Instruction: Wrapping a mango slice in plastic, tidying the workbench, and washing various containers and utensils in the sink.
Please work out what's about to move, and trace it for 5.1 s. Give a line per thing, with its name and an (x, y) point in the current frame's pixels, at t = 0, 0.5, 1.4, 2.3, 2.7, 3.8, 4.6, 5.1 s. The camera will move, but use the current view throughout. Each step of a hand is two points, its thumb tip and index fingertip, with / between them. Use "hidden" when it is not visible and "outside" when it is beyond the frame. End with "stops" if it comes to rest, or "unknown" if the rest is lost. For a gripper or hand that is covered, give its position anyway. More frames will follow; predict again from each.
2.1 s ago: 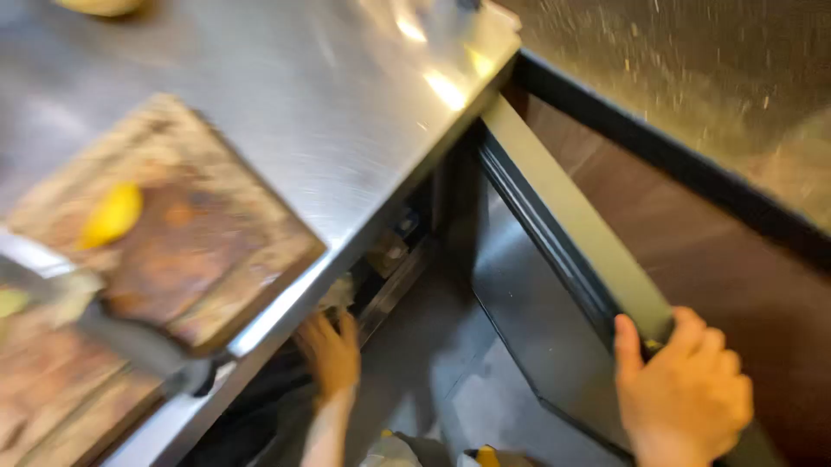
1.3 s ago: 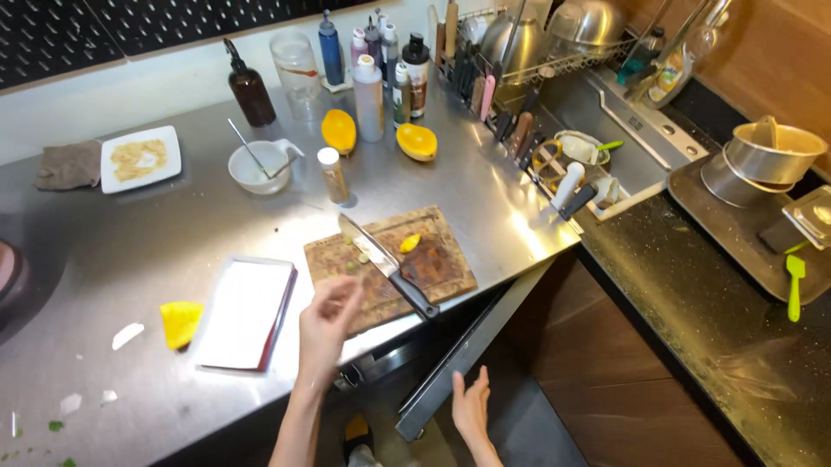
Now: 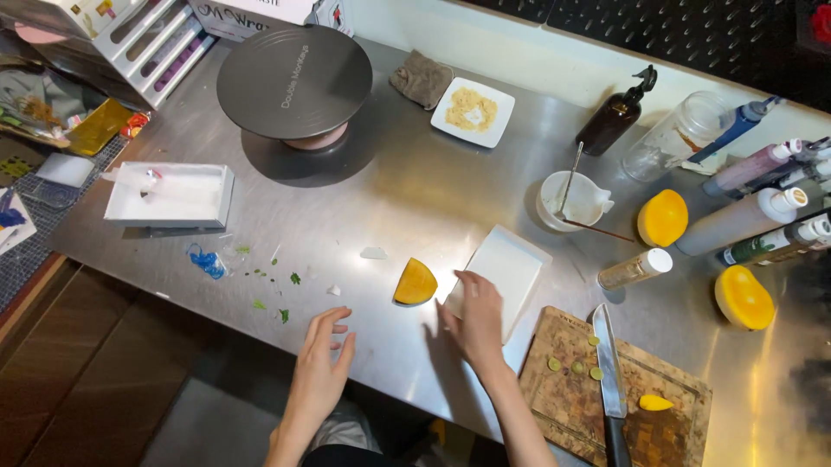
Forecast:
mango wedge: (414, 283) (393, 272) (361, 164) (361, 164) (361, 164) (361, 164) (388, 178) (161, 25)
gray cake turntable: (295, 82) (295, 82) (254, 96) (221, 99) stops
white cling film box: (266, 13) (266, 13) (266, 13) (262, 6) outside (247, 8) stops
sheet of cling film: hidden hidden hidden hidden hidden (212, 26) (233, 90) (224, 72)
red and white cardboard tray: (500, 282) (496, 260) stops
left hand: (351, 339)/(344, 313) (258, 237)/(259, 226) (216, 69)/(228, 90) (217, 17)/outside outside (136, 27)/(141, 41) (158, 115)/(161, 123) (153, 89)/(155, 106)
right hand: (444, 309)/(460, 271) (386, 293)/(402, 235) (356, 137)/(363, 144) (311, 37)/(299, 6) (316, 17)/outside (288, 37)/(293, 55) (406, 223)/(438, 187) (208, 81)/(225, 35)

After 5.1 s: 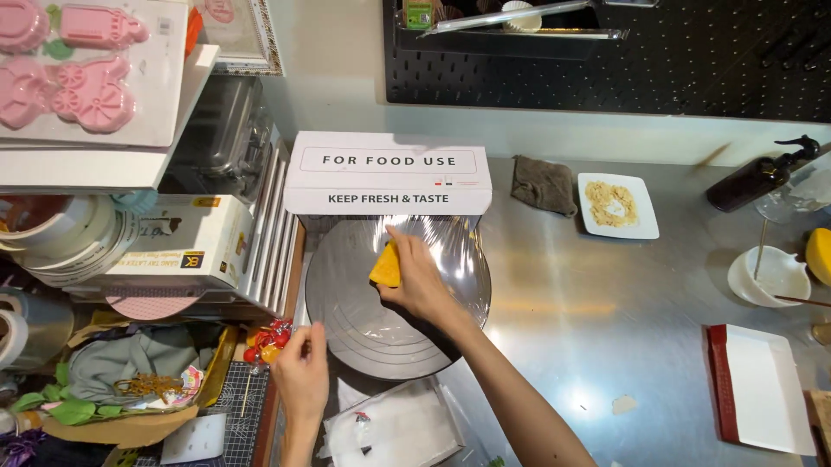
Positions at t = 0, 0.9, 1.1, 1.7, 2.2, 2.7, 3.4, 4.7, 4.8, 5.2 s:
mango wedge: (387, 267) (398, 212) (401, 200) (410, 215) (422, 214) (411, 209) (370, 196) outside outside outside
white cling film box: (388, 178) (388, 178) (388, 178) (388, 178) (393, 163) (394, 170) (378, 162) stops
sheet of cling film: (396, 266) (401, 224) (401, 215) (420, 232) (427, 228) (404, 221) (388, 205) (447, 433) outside outside
left hand: (321, 323)/(322, 340) (412, 230)/(400, 213) (402, 205)/(392, 198) (413, 209)/(392, 204) (429, 219)/(411, 205) (436, 239)/(410, 202) (387, 205)/(386, 197) (448, 447)/(414, 420) outside/(490, 439) outside
right hand: (381, 285)/(393, 224) (417, 206)/(414, 213) (414, 212)/(414, 212) (445, 221)/(453, 227) (484, 154)/(483, 146) (431, 200)/(424, 190) (441, 182)/(438, 173) (604, 443)/(520, 385) outside/(637, 438) outside

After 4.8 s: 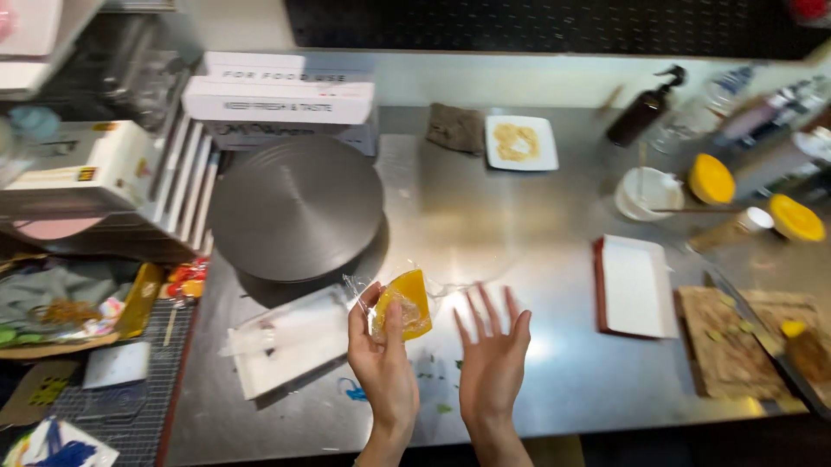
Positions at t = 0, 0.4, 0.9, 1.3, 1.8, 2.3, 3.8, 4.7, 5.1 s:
under-counter fridge door: (666, 378) (666, 378) (666, 378) (652, 380) (710, 426) outside hidden hidden hidden
mango wedge: (404, 306) (714, 443) (715, 446) (586, 425) (747, 418) (698, 322) hidden hidden hidden
sheet of cling film: (393, 305) (710, 437) (717, 440) (586, 418) (748, 417) (698, 322) hidden hidden hidden
black-handled kitchen knife: (769, 342) (769, 342) (769, 342) (769, 342) (769, 342) (769, 342) (769, 342) (685, 317) (608, 295)
white cardboard tray with plastic liner: (292, 341) (292, 341) (292, 341) (292, 341) (292, 341) (292, 341) (292, 341) (292, 341) (276, 328)
left hand: (390, 309)/(372, 287) (678, 406)/(688, 404) (723, 446)/(711, 437) (581, 410)/(582, 407) (761, 422)/(738, 413) (709, 322)/(697, 315) (736, 318)/(719, 306) (600, 328)/(584, 321) (285, 348)/(288, 362)
right hand: (524, 315)/(495, 281) (734, 444)/(713, 398) (780, 455)/(745, 437) (603, 403)/(600, 386) outside outside outside (688, 338)/(695, 331) (638, 328)/(640, 310)

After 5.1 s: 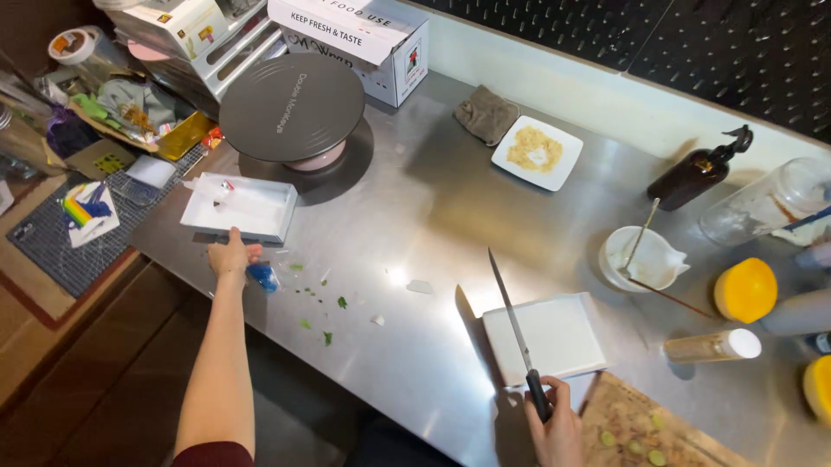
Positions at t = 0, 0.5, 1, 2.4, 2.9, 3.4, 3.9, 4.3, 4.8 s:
black-handled kitchen knife: (523, 350) (498, 332) (486, 306) (492, 282) stops
white cardboard tray with plastic liner: (239, 208) (293, 206) (406, 194) (382, 170) (395, 194) (407, 210) (377, 239) (217, 363) (271, 325)
green leaf scraps: (321, 309) (321, 309) (321, 309) (321, 309) (321, 309) (321, 309) (321, 309) (321, 309) (285, 314)
left hand: (236, 225)/(237, 239) (292, 239)/(281, 234) (397, 232)/(384, 220) (407, 181)/(411, 191) (406, 191)/(415, 194) (421, 225)/(446, 200) (374, 242)/(385, 240) (223, 379)/(223, 378) (295, 345)/(299, 342)
right hand: (527, 396)/(543, 383) (483, 363)/(495, 368) (476, 345)/(502, 337) (444, 201)/(439, 182) (451, 219)/(444, 206) (412, 260)/(430, 233) (445, 307)/(458, 277) (401, 274)/(430, 245) (275, 335)/(277, 294)

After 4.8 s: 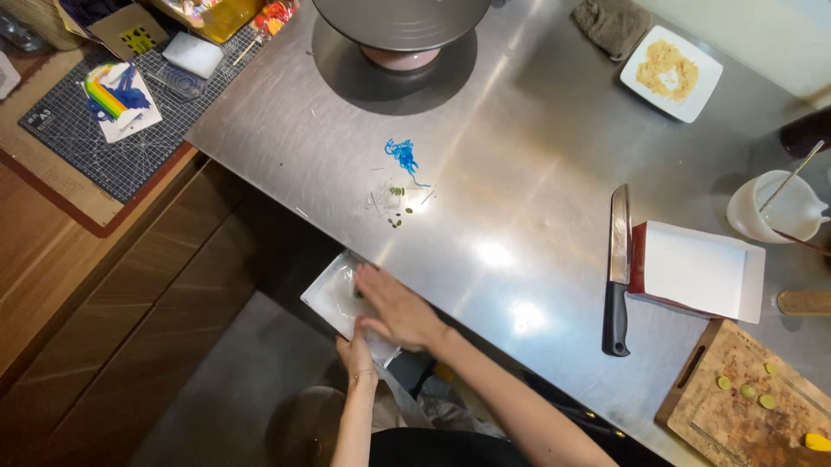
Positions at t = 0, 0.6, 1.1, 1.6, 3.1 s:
white cardboard tray with plastic liner: (351, 305) (339, 307) (352, 296) (315, 269) (294, 286)
clump of blue strands: (403, 156) (395, 162) (345, 223) (308, 267) (281, 281)
green leaf scraps: (360, 291) (337, 316) (332, 312) (311, 278) (281, 293)
left hand: (358, 318)/(356, 312) (332, 316)/(329, 313) (342, 306)/(340, 300) (312, 284)/(308, 280) (287, 295)/(279, 290)
right hand: (363, 320)/(361, 273) (402, 179)/(403, 145) (328, 286)/(325, 285) (370, 203)/(391, 166) (301, 96)/(297, 68)

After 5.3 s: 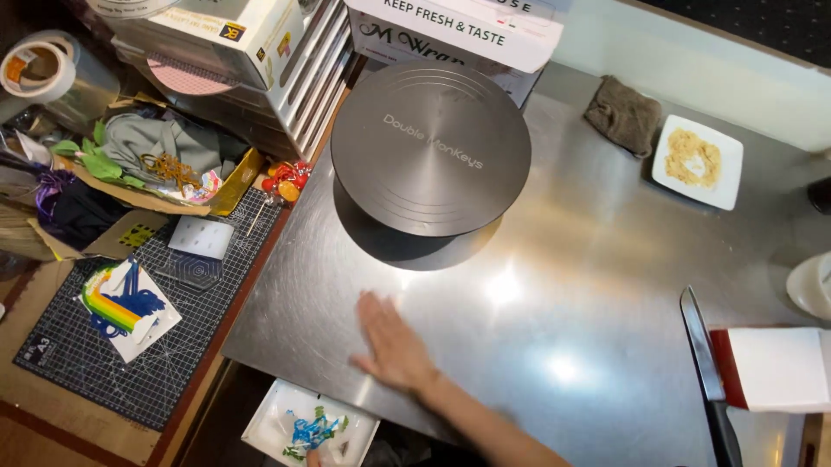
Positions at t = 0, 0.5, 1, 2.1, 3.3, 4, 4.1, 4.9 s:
green leaf scraps: hidden hidden outside outside (826, 446) outside outside hidden
right hand: (353, 360)/(365, 302) outside/(426, 455) outside outside outside outside outside outside

